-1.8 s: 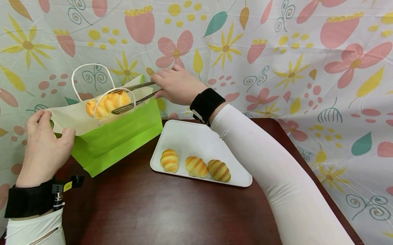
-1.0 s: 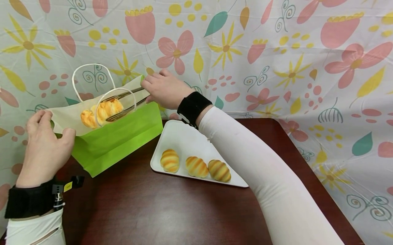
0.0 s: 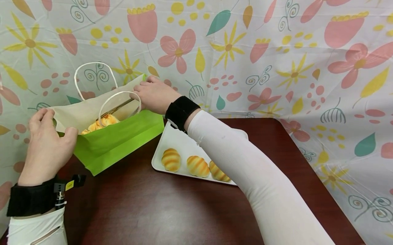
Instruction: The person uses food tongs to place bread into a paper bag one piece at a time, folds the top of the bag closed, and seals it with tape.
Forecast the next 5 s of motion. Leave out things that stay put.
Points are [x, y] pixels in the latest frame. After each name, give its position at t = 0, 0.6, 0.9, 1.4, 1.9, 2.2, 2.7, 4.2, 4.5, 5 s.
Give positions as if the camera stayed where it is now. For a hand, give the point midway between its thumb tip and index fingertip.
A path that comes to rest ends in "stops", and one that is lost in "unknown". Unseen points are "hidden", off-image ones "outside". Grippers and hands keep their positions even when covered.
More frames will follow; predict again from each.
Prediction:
metal food tongs: [120, 108] [123, 109] [122, 109] [119, 110] [120, 110] [124, 109] [132, 106] [154, 92] [163, 92] [179, 91]
right hand: [143, 107] [144, 108] [142, 110] [140, 111] [141, 111] [143, 108] [149, 104] [174, 92] [182, 92] [198, 94]

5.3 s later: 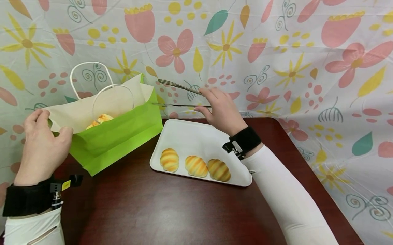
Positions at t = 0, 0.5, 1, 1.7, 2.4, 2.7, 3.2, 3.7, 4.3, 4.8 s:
metal food tongs: [186, 97] [206, 112] [222, 131] [233, 141] [241, 162] [241, 167] [241, 162] [240, 153] [236, 143] [234, 144]
darker striped bread roll: [219, 170] [219, 170] [219, 170] [219, 170] [219, 170] [219, 169] [219, 162] [220, 155] [219, 143] [218, 142]
right hand: [203, 100] [222, 115] [236, 134] [251, 149] [260, 166] [261, 171] [260, 166] [259, 159] [253, 148] [251, 150]

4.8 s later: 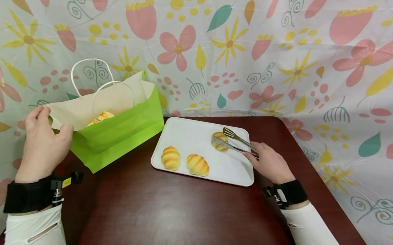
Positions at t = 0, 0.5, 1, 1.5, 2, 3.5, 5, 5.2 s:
metal food tongs: [236, 144] [235, 145] [236, 145] [236, 145] [235, 142] [230, 120] [183, 86] [171, 83]
darker striped bread roll: [220, 142] [220, 141] [221, 140] [221, 140] [220, 137] [211, 113] [161, 81] [150, 81]
right hand: [254, 150] [252, 153] [253, 153] [254, 152] [254, 150] [249, 128] [205, 93] [196, 92]

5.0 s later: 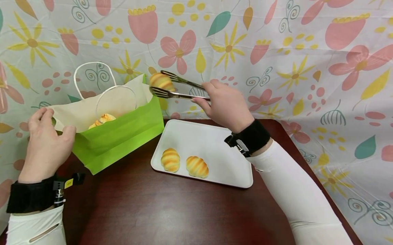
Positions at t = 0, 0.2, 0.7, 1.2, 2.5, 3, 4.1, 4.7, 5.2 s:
metal food tongs: [183, 88] [172, 86] [159, 88] [152, 89] [141, 95] [142, 99] stops
darker striped bread roll: [161, 84] [151, 83] [141, 87] [136, 90] [132, 99] [136, 102] [139, 108] hidden hidden
right hand: [204, 96] [196, 95] [182, 94] [176, 94] [162, 96] [162, 103] stops

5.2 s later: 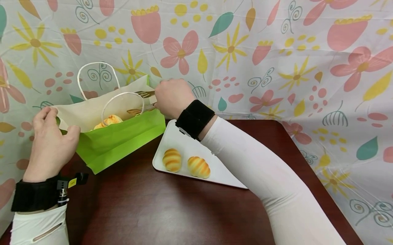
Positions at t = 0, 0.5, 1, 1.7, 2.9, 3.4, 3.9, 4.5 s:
metal food tongs: [145, 101] [153, 95] [175, 95] [208, 126] [215, 149] [211, 153] [212, 158] [214, 159]
right hand: [167, 103] [175, 96] [199, 101] [227, 132] [232, 154] [229, 158] [230, 163] [231, 164]

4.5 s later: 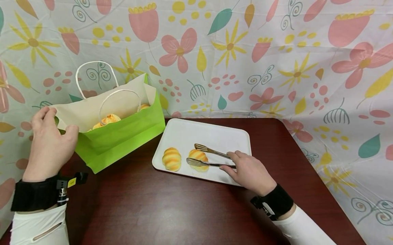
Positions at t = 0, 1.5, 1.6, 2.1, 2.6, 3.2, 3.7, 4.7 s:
metal food tongs: [213, 158] [218, 147] [217, 147] [219, 149] [219, 149] [218, 147] [217, 144] [212, 128]
orange striped bread roll: [198, 161] [203, 145] [203, 145] [203, 145] [204, 145] [203, 144] [202, 140] [195, 123]
right hand: [231, 162] [234, 153] [234, 153] [235, 156] [235, 156] [235, 155] [235, 151] [230, 135]

